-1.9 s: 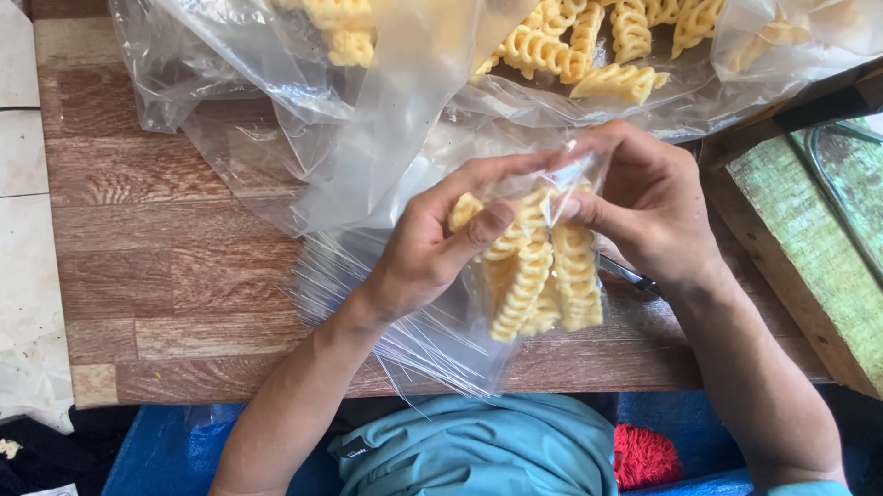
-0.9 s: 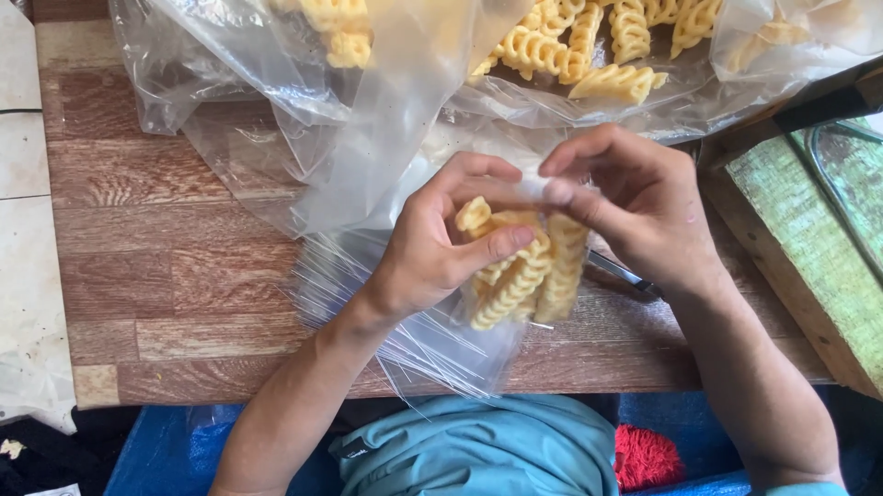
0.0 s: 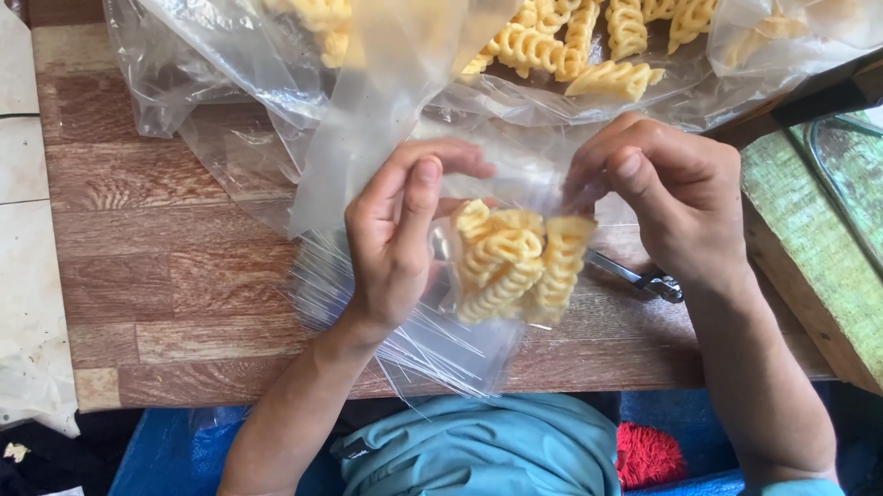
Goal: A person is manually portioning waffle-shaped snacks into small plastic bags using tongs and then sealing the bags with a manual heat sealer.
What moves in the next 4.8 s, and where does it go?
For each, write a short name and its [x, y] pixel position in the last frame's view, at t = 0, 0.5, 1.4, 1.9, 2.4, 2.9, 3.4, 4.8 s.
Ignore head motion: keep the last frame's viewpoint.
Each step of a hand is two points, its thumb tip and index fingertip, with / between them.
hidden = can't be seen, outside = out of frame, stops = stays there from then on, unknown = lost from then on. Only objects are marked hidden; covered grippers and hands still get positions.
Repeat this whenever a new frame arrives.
small clear bag filled with waffle snacks: [519, 248] [519, 235] [527, 223] [530, 223] [529, 222] [526, 220] [529, 221] outside
left hand: [427, 172]/[467, 164] [432, 179]/[431, 158] [445, 173]/[441, 151] [439, 169]/[443, 156] [443, 181]/[454, 167] [434, 162]/[440, 157] [444, 170]/[444, 153] outside
right hand: [613, 160]/[578, 188] [629, 171]/[631, 136] [622, 153]/[642, 124] [633, 114]/[639, 126] [633, 140]/[639, 126] [617, 153]/[629, 123] [619, 143]/[635, 126] outside

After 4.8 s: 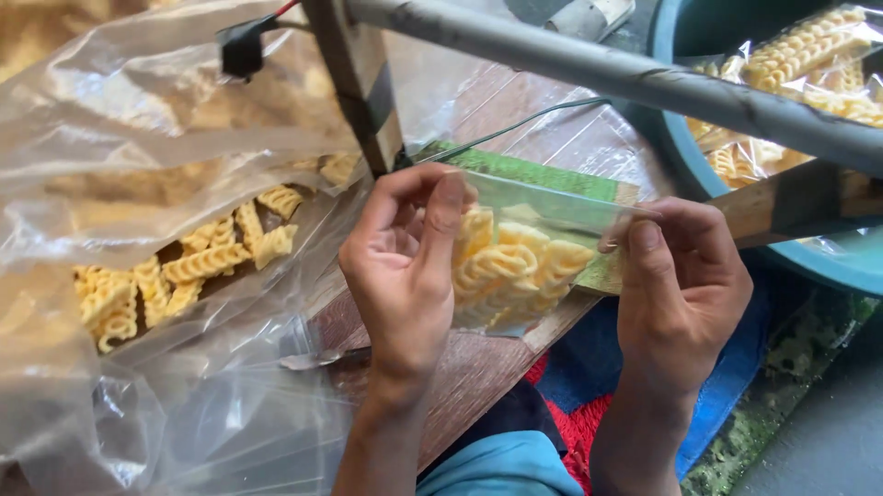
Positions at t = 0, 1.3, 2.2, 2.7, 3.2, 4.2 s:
small clear bag filled with waffle snacks: [521, 256] [545, 162] [546, 166] [515, 284] [363, 340] [450, 370]
left hand: [455, 186]/[456, 175] [469, 80]/[467, 103] [472, 81]/[467, 96] [446, 274]/[437, 237] [345, 376]/[350, 363] [393, 345]/[404, 322]
right hand: [642, 224]/[644, 218] [704, 164]/[697, 168] [709, 162]/[699, 165] [627, 257]/[626, 260] [366, 376]/[390, 355] [528, 348]/[527, 348]

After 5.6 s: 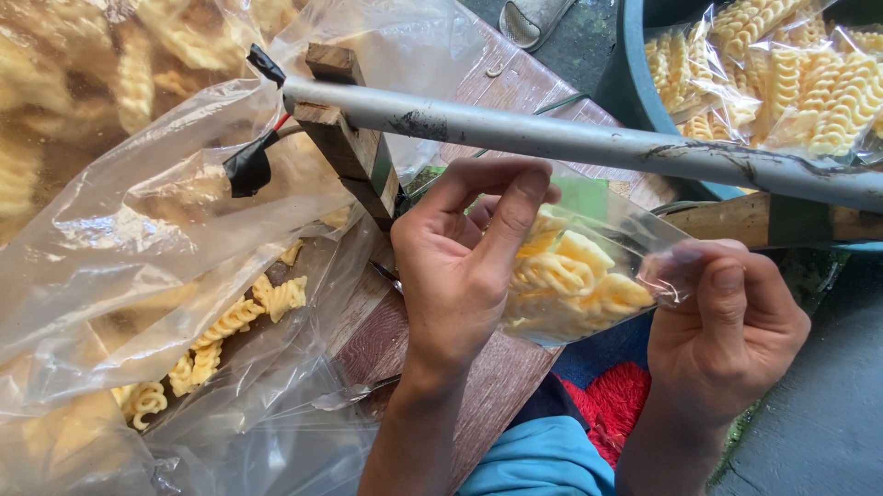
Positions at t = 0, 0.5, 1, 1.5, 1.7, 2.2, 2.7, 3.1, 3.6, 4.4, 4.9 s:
small clear bag filled with waffle snacks: [577, 265] [585, 297] [779, 410] hidden hidden hidden hidden hidden hidden hidden hidden
left hand: [536, 187]/[540, 171] [554, 229]/[535, 191] [536, 289]/[560, 340] [481, 446]/[499, 452] outside outside outside outside outside outside outside
right hand: [723, 262]/[689, 253] [714, 278]/[679, 278] outside [752, 300]/[730, 275] [523, 413]/[508, 406] outside outside outside [383, 485]/[391, 485] [378, 494]/[385, 491] outside/[369, 477]

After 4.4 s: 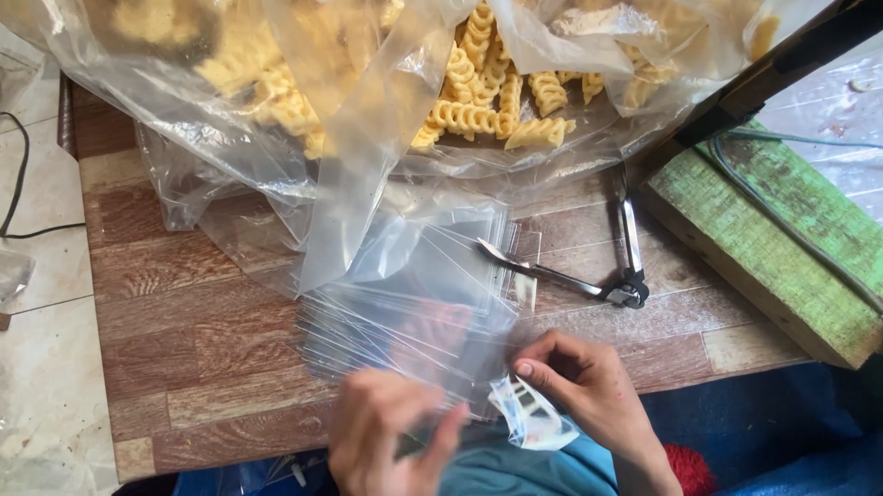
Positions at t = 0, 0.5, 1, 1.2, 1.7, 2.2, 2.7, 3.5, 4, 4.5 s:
metal tongs with black grips: [588, 259] [588, 259] [588, 259] [588, 259] [588, 259] [583, 250] [615, 189] [506, 122] [548, 144] [725, 403]
small clear plastic bag: [490, 386] [457, 322] [424, 316] [437, 311] [442, 304] [442, 299] [440, 295] [444, 300] [446, 298] [434, 283]
long waffle snack: hidden hidden hidden hidden hidden hidden hidden hidden [478, 90] [615, 339]
left hand: [467, 407]/[442, 401] [464, 370]/[458, 373] [497, 364]/[488, 376] [490, 366]/[494, 369] [459, 345]/[454, 344] [442, 311]/[432, 316] [443, 311]/[434, 312] [443, 315]/[434, 314] [443, 315]/[432, 314] [446, 297]/[435, 304]
right hand: [517, 370]/[517, 374] [516, 371]/[548, 347] [504, 374]/[484, 352] [517, 368]/[490, 323] [488, 360]/[483, 313] [531, 280]/[632, 194] [577, 241]/[631, 167] [477, 148]/[504, 100] [526, 170]/[543, 126] [722, 435]/[709, 372]

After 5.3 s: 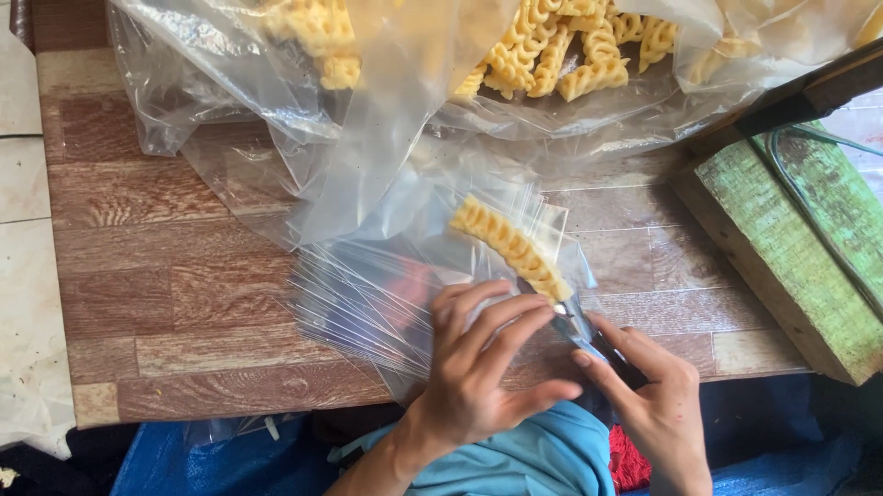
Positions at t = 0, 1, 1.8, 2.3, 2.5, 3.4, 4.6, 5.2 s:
metal tongs with black grips: [596, 344] [640, 47] [623, 164] [629, 167] [647, 175] [692, 370] [605, 339] [607, 349]
small clear plastic bag: [504, 262] [432, 282] [427, 281] [432, 282] [431, 279] [430, 279] [443, 287] [443, 285]
long waffle snack: [510, 248] [408, 285] [404, 284] [408, 285] [405, 282] [401, 281] [425, 285] [409, 288]
long waffle snack: hidden hidden [549, 93] [555, 85] [576, 83] [611, 322] [525, 282] [467, 275]
left hand: [576, 395]/[548, 312] [406, 276]/[416, 245] [392, 273]/[410, 241] [396, 276]/[412, 242] [392, 274]/[408, 240] [378, 269]/[406, 244] [437, 297]/[438, 252] [442, 292]/[432, 262]
right hand: [579, 359]/[585, 320] [612, 52]/[653, 90] [604, 199]/[642, 140] [611, 199]/[652, 145] [634, 209]/[671, 157] [693, 402]/[684, 355] [613, 369]/[610, 320] [617, 390]/[614, 336]

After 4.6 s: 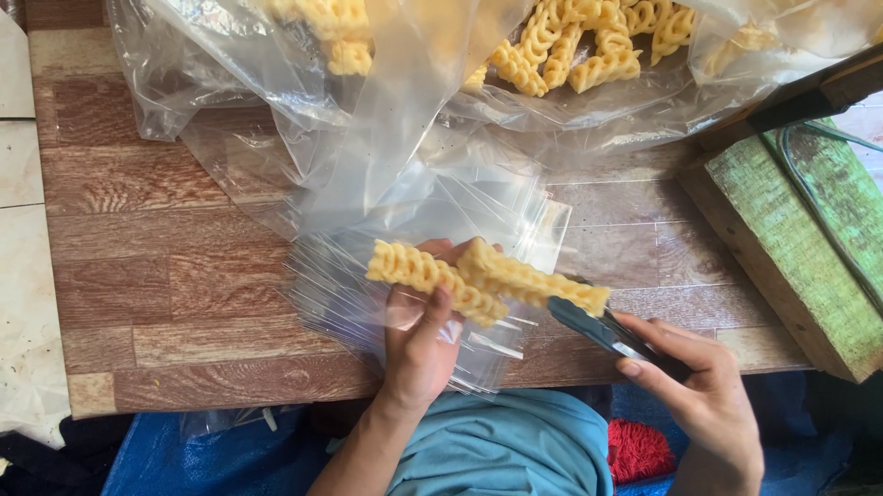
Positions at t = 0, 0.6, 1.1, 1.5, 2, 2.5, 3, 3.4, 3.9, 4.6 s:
metal tongs with black grips: [614, 338] [619, 347] [660, 350] [619, 112] [602, 121] [708, 205] [680, 369] [658, 374] [675, 365] [605, 341]
small clear plastic bag: [453, 282] [452, 280] [445, 275] [447, 275] [446, 275] [445, 272] [440, 270] [436, 271] [443, 273] [445, 287]
long waffle snack: [435, 280] [417, 283] [413, 280] [418, 282] [417, 282] [416, 281] [416, 278] [411, 278] [418, 280] [431, 283]
long waffle snack: [531, 278] [476, 270] [429, 241] [436, 244] [432, 244] [431, 242] [431, 239] [426, 238] [433, 240] [465, 248]
short waffle snack: [517, 69] [517, 69] [517, 69] [517, 69] [523, 73] [603, 111] [591, 330] [566, 338] [577, 326] [495, 302]
left hand: [448, 293]/[447, 247] [451, 287]/[440, 256] [453, 281]/[437, 238] [454, 288]/[431, 232] [450, 286]/[432, 234] [447, 286]/[427, 229] [448, 282]/[430, 229] [438, 279]/[424, 226] [438, 276]/[453, 238] [493, 311]/[479, 261]
right hand: [620, 367]/[617, 318] [625, 388]/[623, 334] [679, 407]/[675, 328] [603, 158]/[637, 94] [587, 161]/[617, 105] [697, 245]/[718, 181] [702, 415]/[688, 351] [680, 416]/[656, 350] [699, 406]/[676, 336] [619, 382]/[601, 309]

